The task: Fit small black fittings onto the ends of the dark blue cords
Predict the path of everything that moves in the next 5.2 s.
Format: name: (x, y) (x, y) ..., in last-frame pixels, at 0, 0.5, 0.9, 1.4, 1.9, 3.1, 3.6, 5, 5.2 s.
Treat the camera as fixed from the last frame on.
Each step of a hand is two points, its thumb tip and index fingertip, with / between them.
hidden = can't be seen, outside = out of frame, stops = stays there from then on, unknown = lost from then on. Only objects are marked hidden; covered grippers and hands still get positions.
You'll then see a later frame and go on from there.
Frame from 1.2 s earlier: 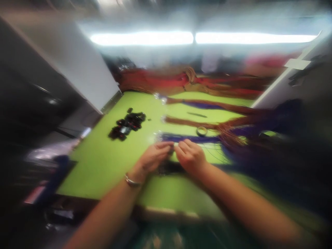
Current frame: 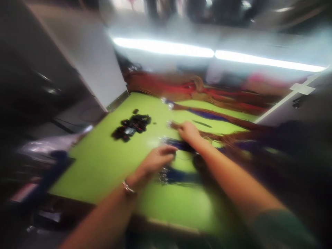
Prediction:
right hand: (180, 129)/(180, 131) (179, 142)/(179, 144) (180, 138)/(177, 139) (177, 142)/(174, 146) (182, 151)/(181, 155) (181, 153)/(181, 158) (191, 138)/(188, 140) (194, 130)/(195, 130) (195, 130)/(196, 131)

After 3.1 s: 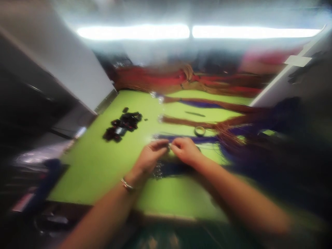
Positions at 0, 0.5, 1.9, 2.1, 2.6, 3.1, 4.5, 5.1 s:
right hand: (173, 147)/(173, 152) (182, 131)/(180, 133) (187, 122)/(189, 122) (188, 122)/(189, 123) (190, 117)/(192, 119) (187, 121)/(190, 124) (176, 145)/(175, 150) (178, 147)/(177, 151)

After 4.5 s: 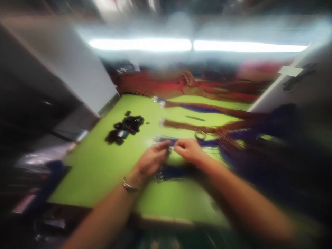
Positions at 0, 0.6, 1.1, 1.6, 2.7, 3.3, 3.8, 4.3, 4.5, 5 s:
small black fitting: (170, 149) (172, 150) (170, 149) (173, 149) (164, 143) hidden hidden hidden hidden hidden
small black fitting: hidden hidden hidden hidden hidden hidden (119, 137) (152, 144) (159, 146) (159, 147)
thin dark blue cord: hidden hidden hidden hidden hidden hidden (181, 158) (183, 156) (183, 157) (173, 153)
left hand: (169, 151)/(170, 142) (173, 154)/(175, 145) (171, 151)/(171, 143) (173, 153)/(175, 145) (158, 141)/(162, 137) (115, 137)/(114, 138) (123, 142)/(123, 137) (156, 150)/(158, 143) (164, 152)/(166, 148) (163, 151)/(165, 147)
right hand: (177, 148)/(176, 153) (178, 150)/(178, 154) (179, 147)/(177, 151) (177, 149)/(177, 152) (234, 154)/(226, 151) (182, 161)/(183, 166) (184, 160)/(182, 165) (186, 156)/(184, 159) (187, 158)/(184, 161) (172, 154)/(171, 158)

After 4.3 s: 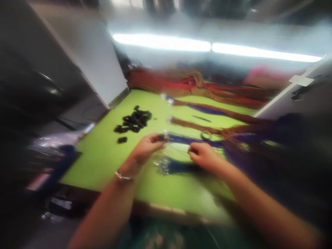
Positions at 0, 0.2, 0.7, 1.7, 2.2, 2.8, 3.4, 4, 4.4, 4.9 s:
small black fitting: (161, 138) (167, 141) (167, 141) (174, 144) (175, 144) (177, 147) (175, 147) (173, 143) (175, 144) (177, 146)
thin dark blue cord: (189, 152) (189, 154) (180, 149) (183, 144) (182, 146) (181, 148) (184, 152) (182, 149) hidden hidden
left hand: (165, 144)/(167, 137) (172, 146)/(174, 143) (171, 146)/(172, 143) (173, 146)/(177, 140) (175, 148)/(177, 140) (178, 150)/(181, 145) (176, 152)/(179, 143) (175, 145)/(177, 140) (177, 146)/(178, 140) (179, 148)/(178, 143)
right hand: (192, 153)/(190, 156) (192, 155)/(190, 157) (179, 150)/(177, 153) (183, 146)/(180, 148) (184, 148)/(184, 153) (183, 152)/(182, 155) (199, 131)/(197, 133) (183, 140)/(181, 144) (184, 145)/(182, 147) (183, 148)/(183, 152)

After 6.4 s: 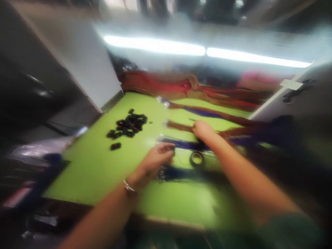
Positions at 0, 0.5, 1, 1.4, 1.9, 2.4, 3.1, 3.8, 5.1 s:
small black fitting: (173, 150) (173, 150) (172, 149) (171, 149) (173, 149) (174, 150) (175, 150) (175, 149) (152, 140)
thin dark blue cord: (182, 155) (181, 154) (180, 158) (180, 158) hidden hidden hidden hidden (192, 141)
left hand: (176, 151)/(175, 146) (174, 151)/(174, 146) (174, 152)/(175, 146) (173, 151)/(176, 145) (175, 150)/(176, 145) (176, 152)/(176, 146) (176, 153)/(177, 146) (177, 154)/(177, 147) (148, 137)/(151, 135)
right hand: (194, 129)/(194, 130) (200, 123)/(200, 123) (173, 137)/(173, 140) (178, 141)/(177, 146) (183, 148)/(181, 151) (183, 148)/(183, 150) (181, 150)/(180, 153) (183, 150)/(181, 153) unknown

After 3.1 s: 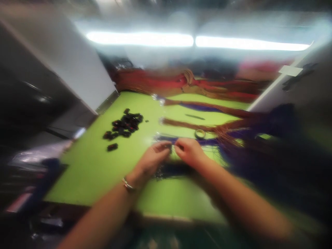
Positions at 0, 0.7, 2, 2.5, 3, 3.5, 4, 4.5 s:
small black fitting: (170, 147) (170, 147) (145, 139) hidden hidden hidden hidden hidden
small black fitting: (112, 147) (112, 147) (112, 147) (112, 147) (116, 144) (149, 141) (162, 146) (162, 148)
thin dark blue cord: hidden hidden hidden hidden hidden (171, 155) (174, 149) (174, 148)
left hand: (171, 150)/(172, 144) (172, 152)/(173, 145) (140, 137)/(144, 134) (105, 140)/(103, 142) (120, 146)/(118, 144) (151, 142)/(153, 135) (162, 146)/(166, 142) (162, 147)/(166, 142)

